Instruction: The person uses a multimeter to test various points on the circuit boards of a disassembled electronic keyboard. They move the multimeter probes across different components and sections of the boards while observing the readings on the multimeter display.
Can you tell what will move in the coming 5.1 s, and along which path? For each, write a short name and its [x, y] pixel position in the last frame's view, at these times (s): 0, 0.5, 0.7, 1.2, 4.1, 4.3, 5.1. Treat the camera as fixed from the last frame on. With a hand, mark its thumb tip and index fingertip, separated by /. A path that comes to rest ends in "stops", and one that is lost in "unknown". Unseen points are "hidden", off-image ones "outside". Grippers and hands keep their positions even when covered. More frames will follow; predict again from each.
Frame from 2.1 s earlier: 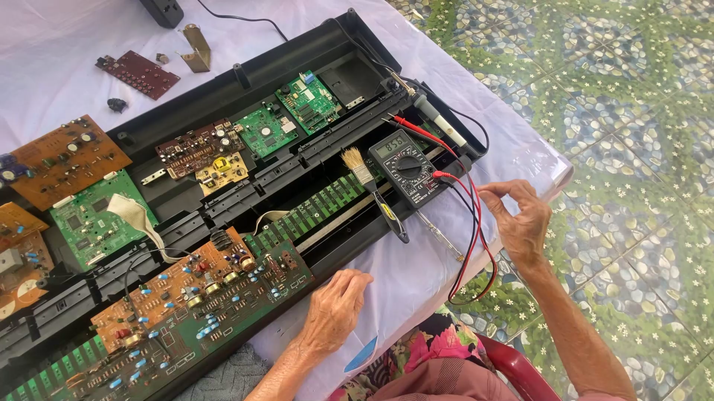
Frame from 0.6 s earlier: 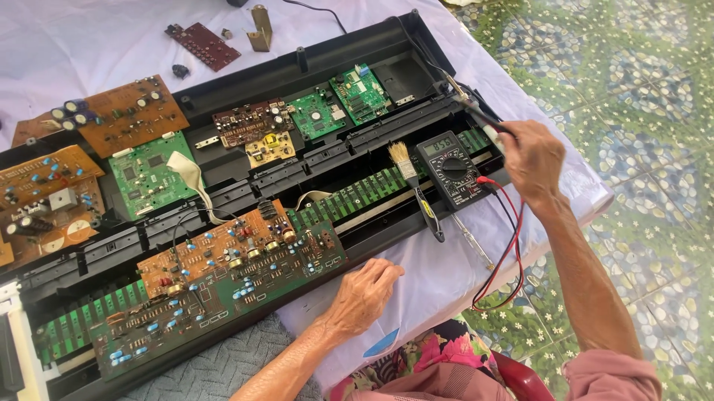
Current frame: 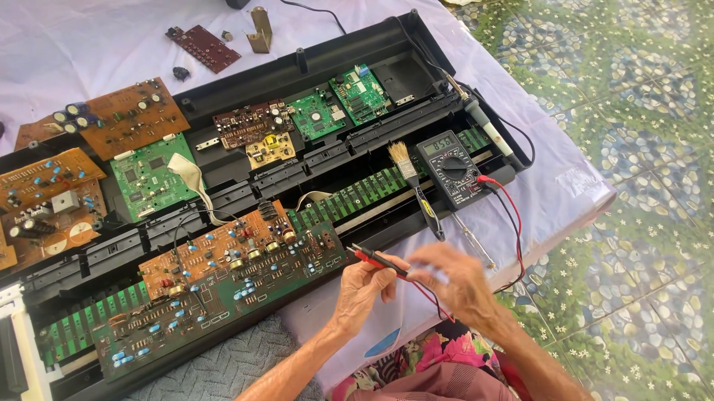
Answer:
red multimeter probe: [373, 261] [389, 273] [390, 273] [394, 275] [60, 195] [93, 182] [197, 171]
black multimeter probe: [382, 261] [401, 271] [403, 274] [407, 274] hidden [320, 89] [295, 96]
black-handled paintbrush: [416, 189] [418, 176] [529, 188] [550, 233] [501, 216] stops
left hand: [394, 268]/[405, 270] [408, 280]/[415, 284] [409, 281]/[417, 285] [412, 283]/[421, 285] [120, 227]/[84, 206] [135, 215]/[112, 198] [189, 193]/[185, 190]
right hand: [410, 276]/[408, 262] [430, 207]/[427, 197] [535, 221]/[543, 201] [559, 250]/[554, 232] unknown

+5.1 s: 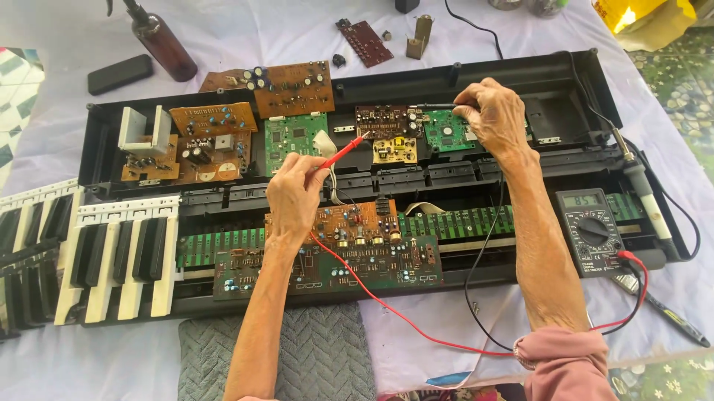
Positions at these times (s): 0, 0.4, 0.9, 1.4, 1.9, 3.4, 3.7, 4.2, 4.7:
red multimeter probe: [343, 151] [343, 153] [339, 154] [345, 176] [343, 175] [357, 134] [356, 125] stops
black multimeter probe: [444, 107] [449, 111] [446, 112] [427, 118] [419, 109] [412, 120] [401, 120] stops
left hand: [328, 169]/[326, 165] [329, 167]/[326, 165] [323, 169]/[321, 168] [331, 184]/[327, 184] [327, 185]/[324, 184] [341, 145]/[337, 145] [341, 134]/[339, 127] [339, 138]/[341, 126] [337, 139]/[340, 126]
right hand: [453, 107]/[457, 102] [461, 112]/[465, 108] [454, 115]/[458, 111] [441, 120]/[442, 115] [426, 112]/[429, 107] [426, 121]/[429, 116] [419, 123]/[423, 118] [416, 127]/[417, 121] [415, 128]/[415, 122]

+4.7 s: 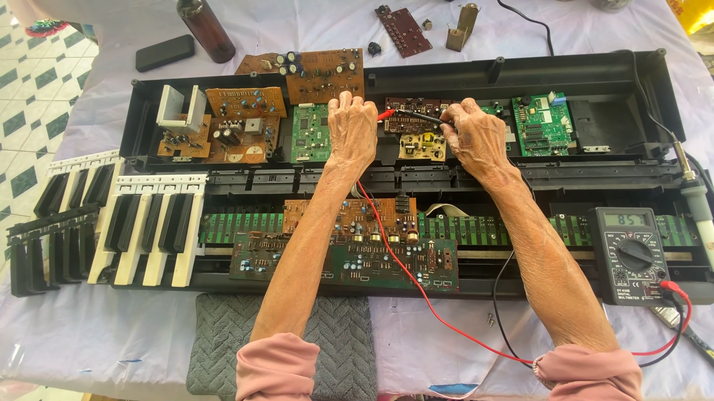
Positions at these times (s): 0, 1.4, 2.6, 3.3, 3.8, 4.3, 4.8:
red multimeter probe: [385, 115] [388, 135] [351, 165] [295, 163] [307, 166] [327, 167] [395, 146]
black multimeter probe: [426, 117] [446, 116] [429, 120] [437, 132] [449, 133] stops
left hand: [363, 132]/[367, 119] [371, 146]/[371, 135] [332, 172]/[323, 170] [283, 177]/[277, 176] [290, 177]/[290, 179] [310, 177]/[310, 180] [379, 149]/[379, 145]
right hand: [444, 125]/[445, 120] [462, 117]/[464, 113] [450, 120]/[450, 113] [461, 127]/[455, 122] [463, 129]/[464, 127] [470, 127]/[472, 125] [463, 131]/[465, 127]

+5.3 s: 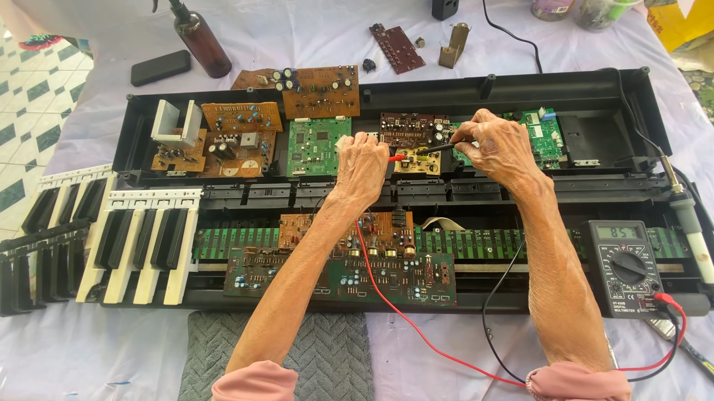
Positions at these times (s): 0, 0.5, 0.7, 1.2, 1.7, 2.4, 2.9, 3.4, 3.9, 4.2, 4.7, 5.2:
red multimeter probe: [395, 158] [387, 147] [368, 180] [332, 229] [323, 233] [334, 233] [351, 242] [353, 246] [347, 240] [349, 243] [351, 243] [357, 246]
black multimeter probe: [443, 147] [437, 140] [434, 131] [412, 199] [412, 227] [422, 229] [438, 230] [431, 239] [423, 236] [426, 233] [440, 229] [444, 227]
left hand: [374, 170]/[378, 159] [366, 156]/[365, 154] [346, 187]/[343, 188] [311, 234]/[311, 230] [306, 233]/[303, 232] [314, 235]/[314, 232] [332, 241]/[332, 237] [331, 244]/[332, 242] [328, 241]/[328, 237] [332, 242]/[332, 239] [336, 243]/[334, 240] [339, 244]/[339, 241]
right hand: [456, 146]/[459, 143] [458, 140]/[459, 136] [453, 131]/[454, 126] [436, 202]/[431, 193] [426, 227]/[427, 221] [438, 231]/[438, 222] [459, 230]/[455, 221] [452, 237]/[448, 228] [442, 235]/[438, 226] [446, 232]/[442, 223] [459, 228]/[456, 221] [462, 229]/[461, 217]

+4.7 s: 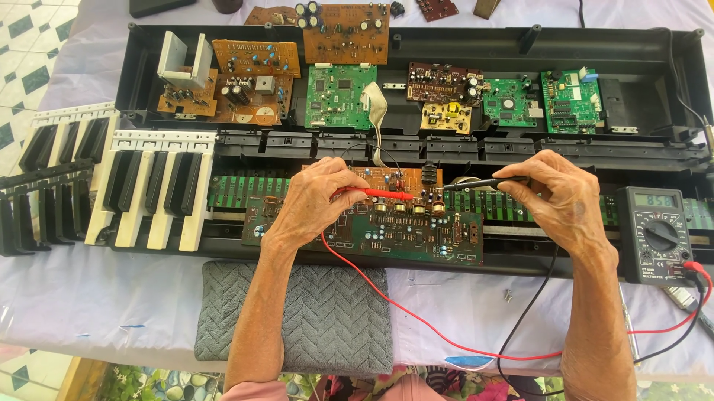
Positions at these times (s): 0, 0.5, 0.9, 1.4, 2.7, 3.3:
red multimeter probe: [384, 194] [389, 197] [397, 204] [398, 202] [398, 211] [400, 215]
black multimeter probe: [477, 184] [481, 182] [483, 196] [480, 197] [478, 208] [480, 210]
left hand: [368, 193]/[366, 189] [371, 194]/[370, 191] [377, 201]/[377, 198] [377, 201]/[377, 198] [379, 209]/[377, 205] [379, 214]/[378, 207]
right hand: [498, 184]/[497, 176] [501, 185]/[501, 173] [504, 195]/[502, 186] [502, 196]/[500, 186] [504, 206]/[502, 197] [504, 207]/[499, 202]

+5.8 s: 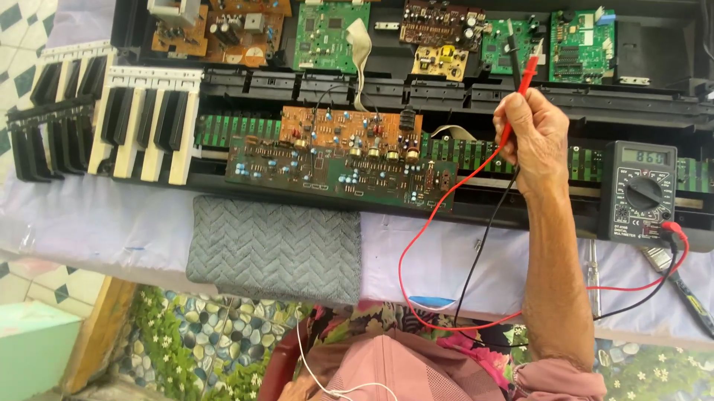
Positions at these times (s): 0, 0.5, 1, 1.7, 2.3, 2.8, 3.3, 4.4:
red multimeter probe: [521, 91] [533, 125] [538, 112] [548, 87] [556, 89] [557, 89] [564, 92] [560, 97]
black multimeter probe: [515, 67] hidden hidden [546, 66] [553, 67] [554, 71] [565, 69] [560, 76]
right hand: [508, 94]/[501, 117] [532, 104]/[526, 111] unknown

